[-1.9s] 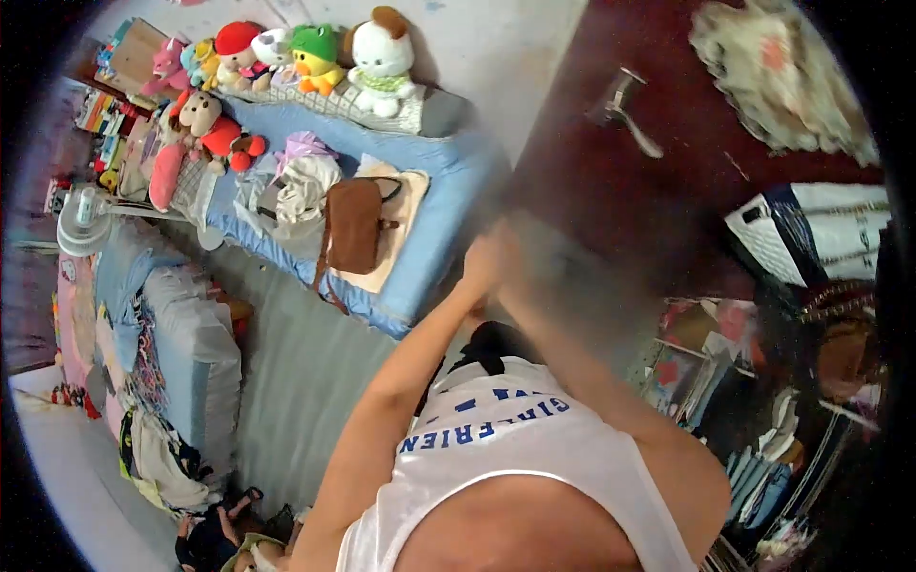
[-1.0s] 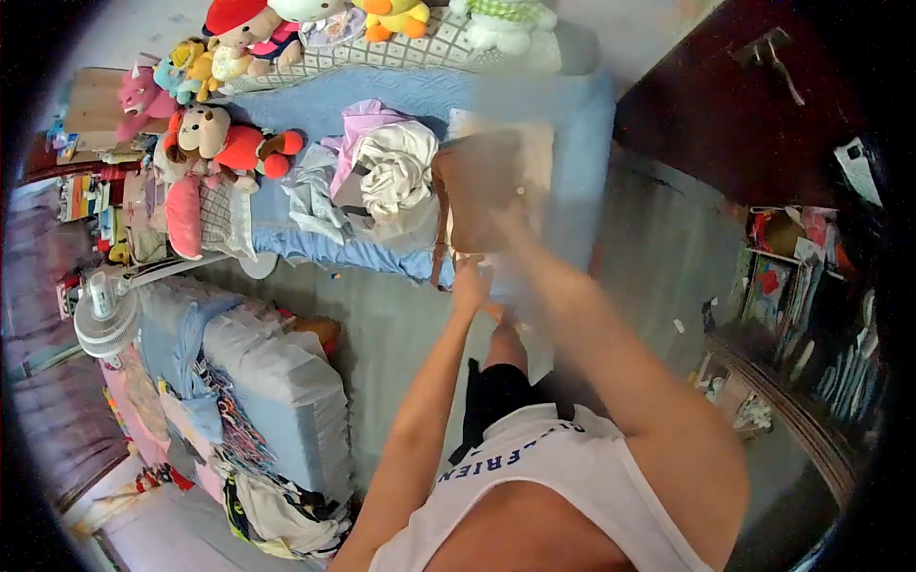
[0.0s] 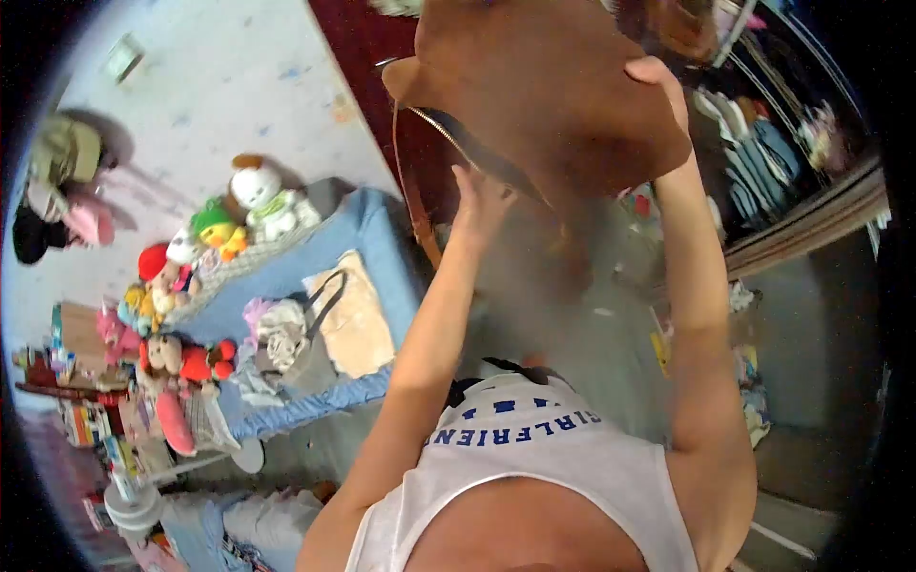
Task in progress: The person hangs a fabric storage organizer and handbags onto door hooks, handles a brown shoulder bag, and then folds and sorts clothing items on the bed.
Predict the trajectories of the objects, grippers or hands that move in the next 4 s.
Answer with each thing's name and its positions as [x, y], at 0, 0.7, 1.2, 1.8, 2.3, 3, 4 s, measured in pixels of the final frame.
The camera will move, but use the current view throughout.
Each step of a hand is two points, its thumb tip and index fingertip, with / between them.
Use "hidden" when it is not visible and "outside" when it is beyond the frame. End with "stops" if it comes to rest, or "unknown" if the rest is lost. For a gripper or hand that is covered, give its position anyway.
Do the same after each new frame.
brown suede shoulder bag: [551, 100] [694, 116] [651, 55] [698, 61] [708, 44] [714, 34] [714, 29]
left hand: [449, 163]/[496, 144] [652, 112]/[649, 114] [637, 47]/[645, 46] outside outside outside outside
right hand: [632, 65]/[581, 55] [764, 103]/[755, 95] [697, 83]/[700, 64] [709, 57]/[709, 48] [726, 46]/[719, 30] [729, 28]/[720, 18] [760, 38]/[755, 26]

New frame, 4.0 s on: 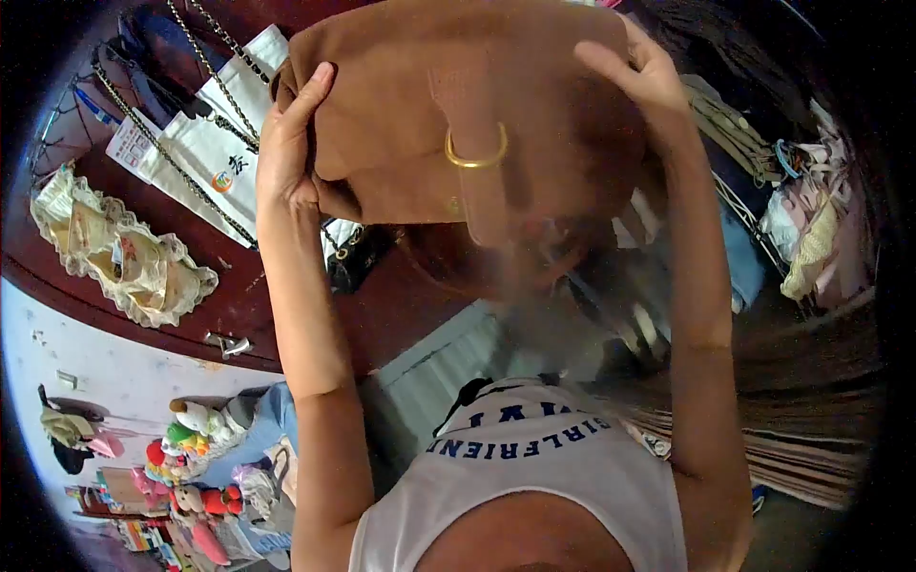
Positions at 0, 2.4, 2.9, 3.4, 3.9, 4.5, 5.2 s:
brown suede shoulder bag: [465, 114] hidden [495, 97] [485, 113] [486, 93] [502, 81] [504, 80]

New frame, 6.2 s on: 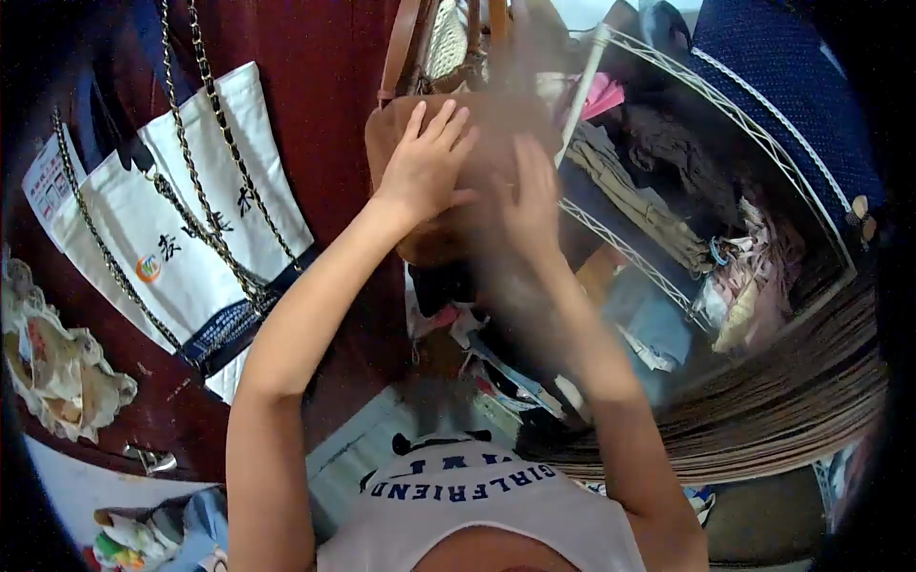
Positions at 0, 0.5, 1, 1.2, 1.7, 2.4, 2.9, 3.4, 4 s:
brown suede shoulder bag: [451, 179] [462, 172] [468, 156] [466, 164] [466, 164] [466, 164] [466, 164] [466, 164] hidden
left hand: [472, 195]/[477, 129] [447, 169]/[397, 118] [462, 226]/[409, 185] [475, 252]/[433, 210] [492, 322]/[471, 286] [294, 514]/[276, 493] [233, 571]/[219, 560] outside outside
right hand: [494, 180]/[519, 140] [513, 228]/[544, 187] [501, 263]/[521, 213] [506, 268]/[521, 216] [479, 326]/[485, 278] [295, 513]/[263, 489] outside/[204, 562] outside outside

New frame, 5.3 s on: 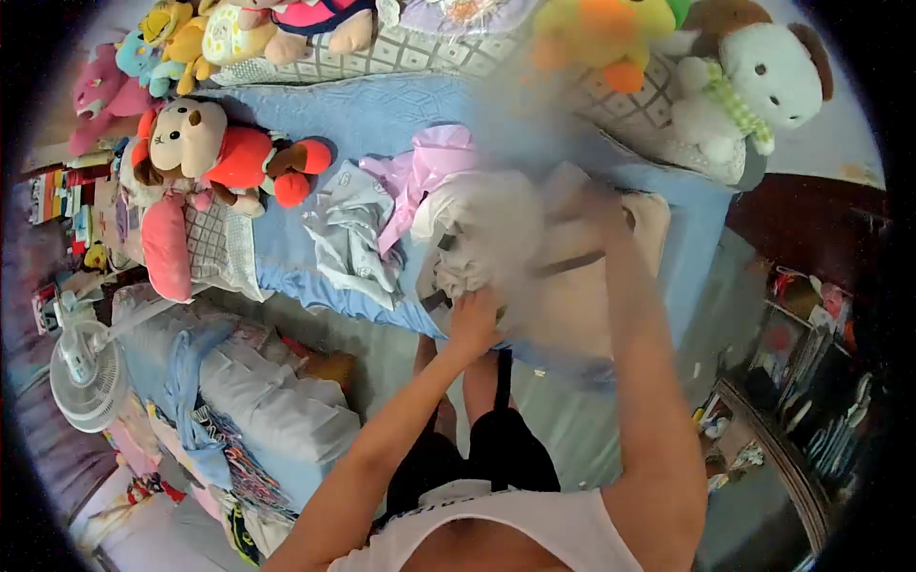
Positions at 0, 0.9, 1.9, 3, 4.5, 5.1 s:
pink plastic bag: [426, 164] [426, 164] [426, 164] [426, 164] [481, 201] [630, 306]
grey tote bag: [479, 272] [477, 229] [462, 226] [459, 256] [505, 292] [505, 292]
crumpled white garment: [479, 229] [516, 226] [477, 208] [470, 232] hidden hidden
peach folded towel: [594, 265] [535, 347] [476, 347] [292, 301] stops
white dotted cloth: hidden [469, 324] [441, 287] [305, 230] stops
left hand: [501, 327]/[497, 291] [443, 237]/[442, 220] [435, 322]/[400, 274] [410, 267]/[386, 240] [421, 196]/[457, 194] [516, 345]/[474, 263]
right hand: [568, 200]/[586, 177] [486, 311]/[500, 290] [472, 285]/[483, 272] [506, 245]/[532, 212] [459, 317]/[447, 303] [727, 388]/[816, 399]

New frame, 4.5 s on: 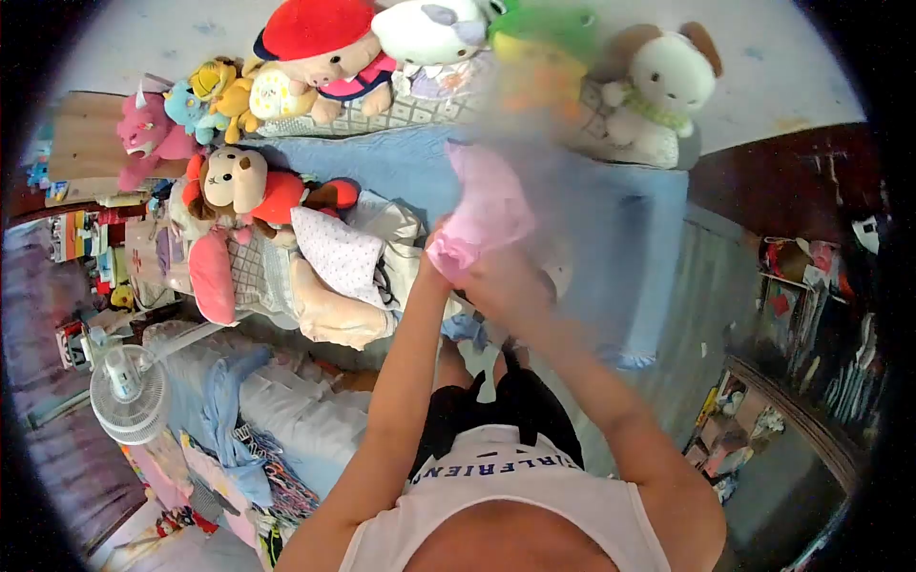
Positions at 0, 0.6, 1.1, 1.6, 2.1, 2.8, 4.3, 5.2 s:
pink plastic bag: [479, 212] [581, 258] [529, 398] [618, 477] [749, 467] [810, 452] hidden hidden
left hand: [437, 213]/[463, 209] [507, 282]/[476, 238] [457, 437]/[465, 404] [581, 520]/[592, 495] [738, 460]/[748, 454] [815, 426]/[818, 416] unknown
right hand: [473, 282]/[464, 271] [657, 293]/[729, 282] [657, 453]/[648, 449] [667, 500]/[665, 481] [760, 490]/[763, 484] [792, 479]/[808, 470] unknown

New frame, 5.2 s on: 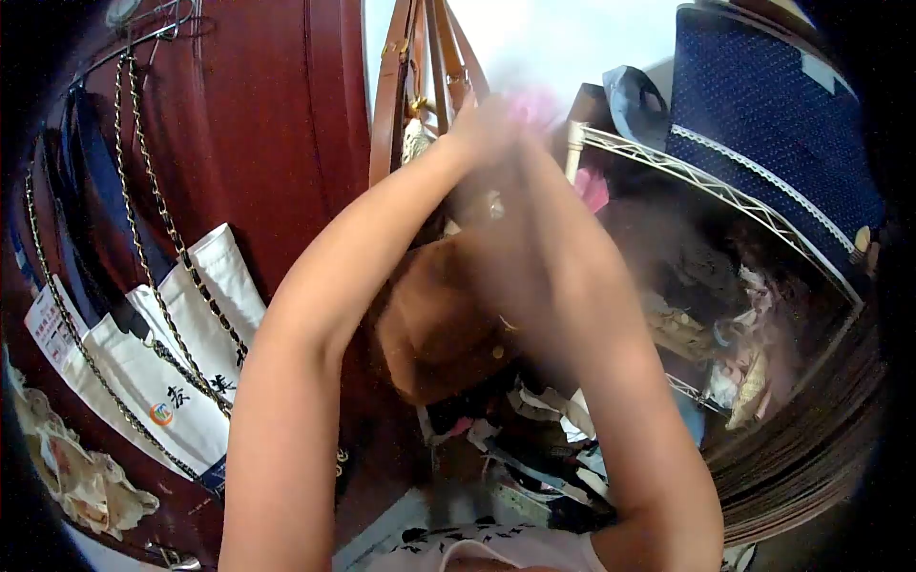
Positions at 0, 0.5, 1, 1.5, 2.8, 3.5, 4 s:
pink plastic bag: [527, 112] [545, 126] [518, 287] hidden hidden hidden hidden
left hand: [516, 141]/[526, 123] [526, 183]/[527, 157] [418, 523]/[403, 496] unknown
right hand: [509, 124]/[528, 128] [520, 127]/[530, 116] [393, 507]/[377, 488] unknown

